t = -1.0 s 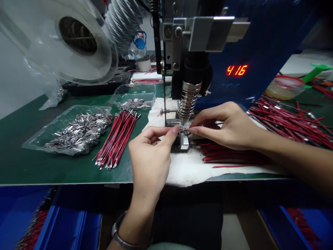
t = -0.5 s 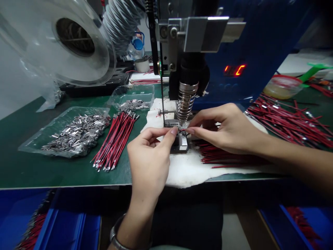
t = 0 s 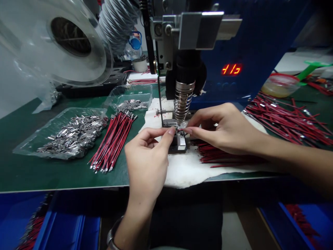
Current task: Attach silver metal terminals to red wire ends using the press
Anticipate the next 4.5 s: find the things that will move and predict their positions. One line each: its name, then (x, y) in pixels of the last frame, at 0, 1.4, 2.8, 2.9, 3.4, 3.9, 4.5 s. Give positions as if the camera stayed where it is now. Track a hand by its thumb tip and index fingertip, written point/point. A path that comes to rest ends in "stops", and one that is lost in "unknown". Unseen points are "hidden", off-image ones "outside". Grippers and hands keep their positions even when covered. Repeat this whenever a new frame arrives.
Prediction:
left hand: (176, 127)/(171, 134) (176, 127)/(170, 134) (172, 132)/(170, 136) stops

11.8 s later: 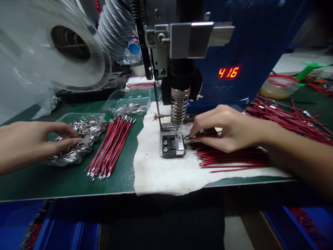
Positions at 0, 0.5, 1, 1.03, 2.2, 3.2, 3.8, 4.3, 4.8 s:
red and black wire: (194, 137) (191, 134) (191, 135) (190, 134) (191, 135) (189, 135) (186, 136) stops
silver metal terminal: hidden hidden (120, 132) (128, 132) (146, 146) (145, 148) (174, 134) stops
right hand: (196, 138)/(193, 144) (190, 137)/(183, 138) (188, 137)/(181, 141) (188, 137)/(182, 140) (188, 136)/(187, 141) (187, 135)/(186, 140) stops

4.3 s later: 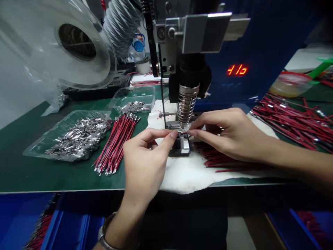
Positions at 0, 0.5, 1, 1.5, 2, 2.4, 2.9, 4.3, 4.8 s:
red and black wire: (190, 133) (190, 133) (190, 134) (190, 134) (190, 134) (195, 133) (199, 133) (197, 132) (195, 133)

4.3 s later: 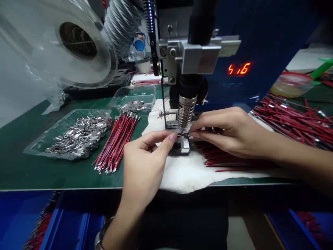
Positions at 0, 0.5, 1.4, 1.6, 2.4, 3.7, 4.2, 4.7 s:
silver metal terminal: (178, 135) (179, 135) (178, 134) (171, 141) hidden hidden hidden hidden
left hand: (179, 134)/(177, 136) (178, 133)/(175, 137) (175, 132)/(172, 136) (173, 142)/(172, 145) unknown
right hand: (195, 135)/(188, 138) (194, 133)/(191, 140) (196, 136)/(194, 140) (201, 140)/(203, 145) (218, 138)/(248, 154) (235, 145)/(262, 152) (233, 143)/(246, 134) (226, 141)/(250, 134)

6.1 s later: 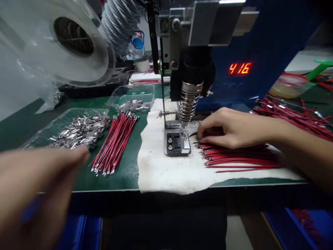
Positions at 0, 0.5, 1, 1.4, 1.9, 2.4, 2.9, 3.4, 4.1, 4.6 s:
silver metal terminal: (119, 129) (166, 122) (167, 123) (168, 119) (176, 125) (180, 128) (181, 131) stops
right hand: (206, 140)/(202, 145) (205, 140)/(202, 146) (200, 142)/(199, 146) (199, 135)/(198, 138) (198, 136)/(194, 137) (196, 131)/(194, 134) (193, 133)/(191, 135) (193, 132)/(191, 136) stops

